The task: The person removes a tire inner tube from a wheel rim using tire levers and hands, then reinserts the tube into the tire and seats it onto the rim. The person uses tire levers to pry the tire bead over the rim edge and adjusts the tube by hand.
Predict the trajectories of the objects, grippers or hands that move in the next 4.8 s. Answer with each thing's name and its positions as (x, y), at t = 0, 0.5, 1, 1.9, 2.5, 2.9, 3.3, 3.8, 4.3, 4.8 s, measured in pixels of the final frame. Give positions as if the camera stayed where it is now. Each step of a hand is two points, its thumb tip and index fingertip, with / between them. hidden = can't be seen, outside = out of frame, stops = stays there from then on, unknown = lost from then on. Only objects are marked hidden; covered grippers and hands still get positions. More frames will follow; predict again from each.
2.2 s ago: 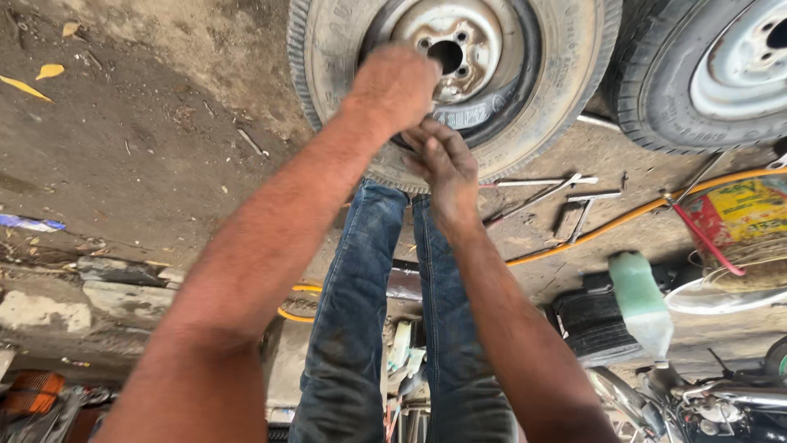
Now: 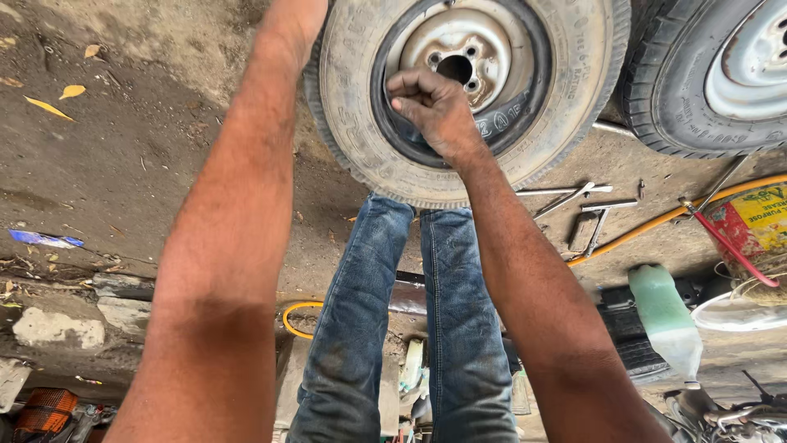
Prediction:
dusty tire on steel rim: (460, 69) (459, 73) (461, 69) (462, 65) (443, 65) (441, 68) (426, 78) (432, 85) (446, 68) (458, 65)
black rubber inner tube: (502, 121) (496, 127) (495, 122) (462, 141) (453, 137) (450, 147) (450, 142) (371, 105) (390, 99) (411, 105)
red-handled metal tire lever: (546, 191) (546, 191) (546, 191) (546, 191) (546, 191) (546, 191) (538, 193) (543, 192) (577, 91) (463, 138)
left hand: outside outside outside (429, 137)/(425, 137) (424, 135)/(418, 139) (429, 138)/(421, 146) (433, 150)/(429, 140) (433, 144)/(445, 144) (458, 207)/(453, 140) (456, 168)/(462, 140)
right hand: (389, 102)/(384, 86) (394, 118)/(404, 112) (394, 116)/(401, 107) (463, 141)/(487, 118) (470, 132)/(467, 121) (466, 127)/(467, 121) (512, 187)/(518, 183) (498, 193)/(509, 176) outside/(661, 45) (477, 135)/(477, 125)

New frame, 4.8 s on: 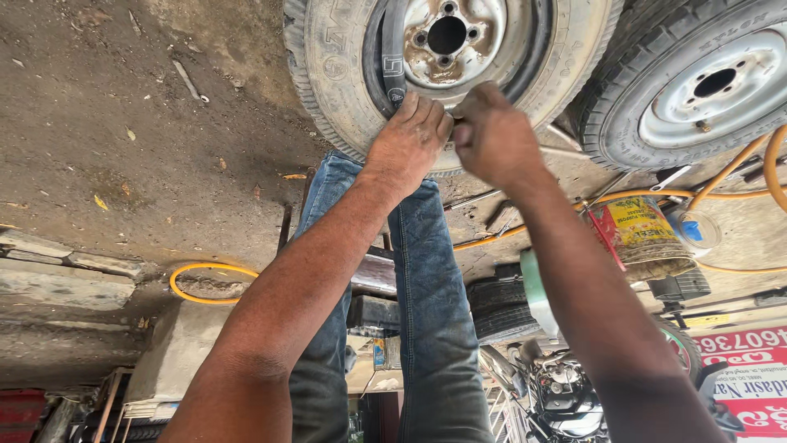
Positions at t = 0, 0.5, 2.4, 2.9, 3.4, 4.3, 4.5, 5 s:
dusty tire on steel rim: (449, 37) (448, 36) (449, 31) (458, 53) (457, 59) (448, 58) stops
black rubber inner tube: (392, 66) (395, 69) (396, 55) (408, 73) (405, 79) (398, 73) (393, 76) (388, 57)
red-handled metal tire lever: (457, 117) (453, 118) hidden hidden (498, 76) (505, 79) (504, 96) (571, 128)
left hand: (426, 144)/(436, 117) (419, 169)/(432, 127) (437, 163)/(443, 114) (437, 148)/(437, 137) (433, 157)/(432, 144) (406, 161)/(419, 134) (406, 157)/(417, 133) (382, 104)/(390, 83)
right hand: (466, 116)/(466, 106) (458, 127)/(464, 124) unknown

